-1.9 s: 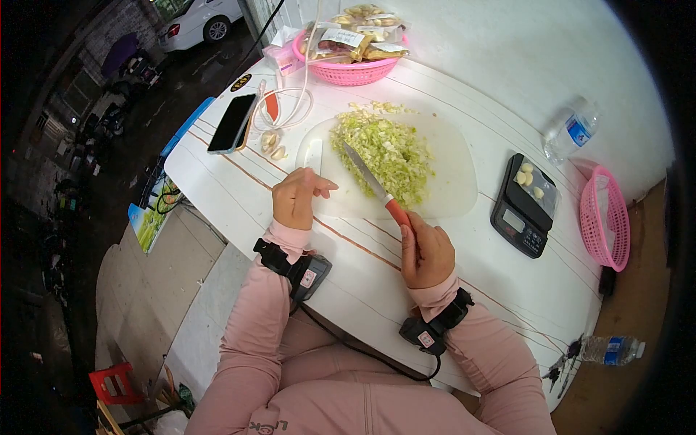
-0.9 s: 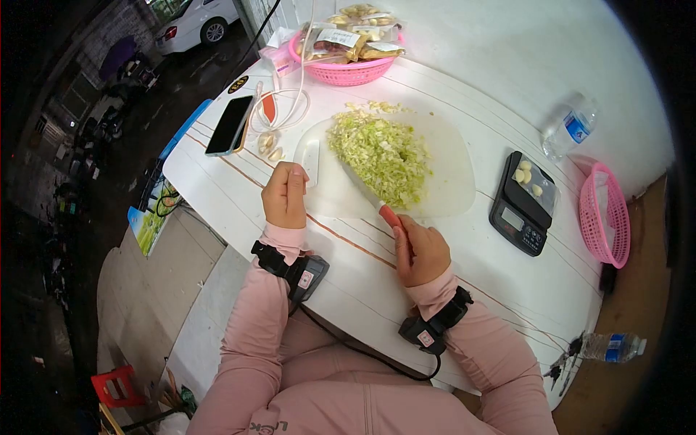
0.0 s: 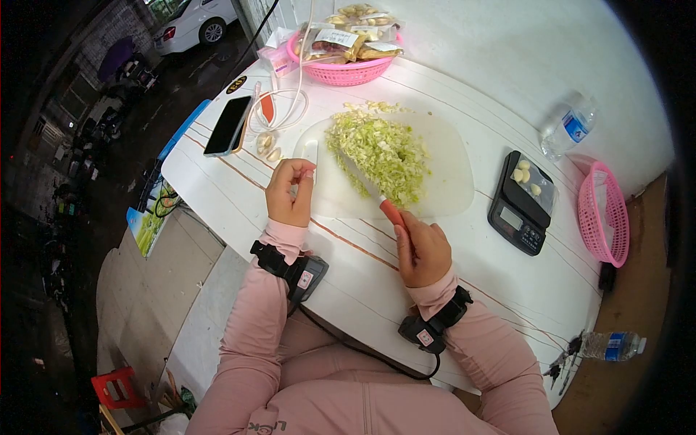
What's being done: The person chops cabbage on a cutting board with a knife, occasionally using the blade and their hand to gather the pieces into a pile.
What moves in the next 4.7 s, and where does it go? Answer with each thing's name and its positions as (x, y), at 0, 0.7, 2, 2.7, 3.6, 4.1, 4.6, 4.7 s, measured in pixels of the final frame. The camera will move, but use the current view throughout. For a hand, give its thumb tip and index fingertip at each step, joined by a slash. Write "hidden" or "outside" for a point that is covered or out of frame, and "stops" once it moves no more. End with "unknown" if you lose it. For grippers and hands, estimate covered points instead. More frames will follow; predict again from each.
left hand: (307, 174)/(310, 169) (320, 182)/(324, 178) (321, 184)/(325, 181) (326, 185)/(330, 183) (326, 186)/(330, 185) (327, 187)/(331, 186) (338, 194)/(343, 187) (341, 198)/(346, 187)

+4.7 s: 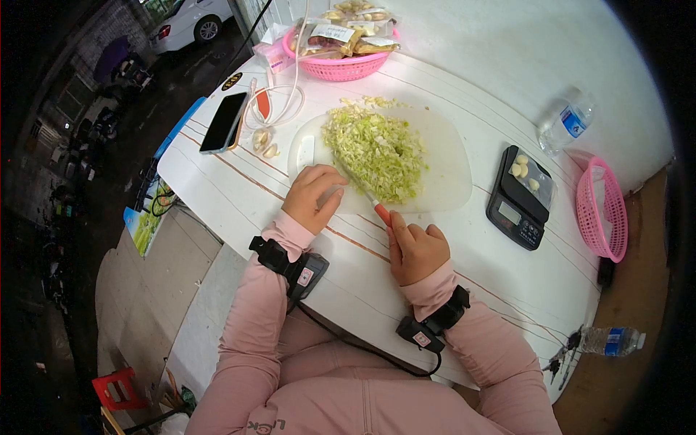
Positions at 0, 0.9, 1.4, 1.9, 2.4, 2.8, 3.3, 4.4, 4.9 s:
left hand: (339, 194)/(343, 183) (333, 192)/(348, 172) (327, 193)/(347, 171) (326, 192)/(346, 170) (330, 191)/(347, 161) (329, 191)/(347, 165) (329, 192)/(347, 171) (331, 190)/(351, 162) (331, 191)/(350, 171)

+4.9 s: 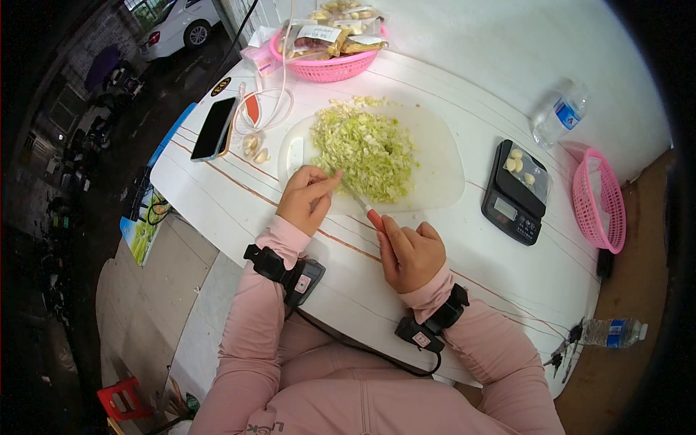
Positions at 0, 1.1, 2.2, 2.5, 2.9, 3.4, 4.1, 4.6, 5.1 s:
knife with orange handle: (362, 203) (369, 189) (368, 191) (349, 211) (350, 207) (359, 203) (346, 208) (363, 198) (352, 205)
left hand: (323, 194)/(341, 173) (312, 181)/(313, 152) (303, 175)/(309, 164) (283, 169)/(290, 162) (283, 170)/(291, 165) (284, 172)/(292, 166) (290, 173)/(297, 167) (290, 173)/(294, 167) (297, 176)/(300, 171)
right hand: (382, 236)/(383, 217) (393, 224)/(393, 203) (391, 229)/(393, 208) (377, 239)/(378, 219) (379, 237)/(380, 220) stops

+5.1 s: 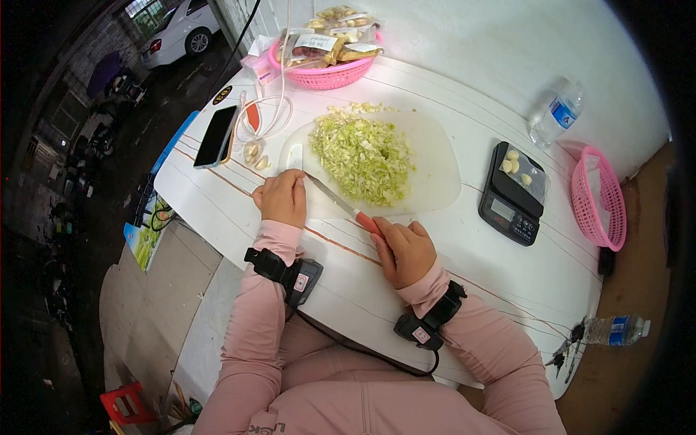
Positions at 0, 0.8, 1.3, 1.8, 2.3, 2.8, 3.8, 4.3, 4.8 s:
left hand: (297, 182)/(299, 177) (291, 181)/(294, 180) (311, 191)/(329, 172) (308, 193)/(327, 181) (306, 192)/(327, 179) (306, 196)/(325, 188) (308, 197)/(330, 179) (305, 195)/(326, 184) (305, 196)/(325, 186)

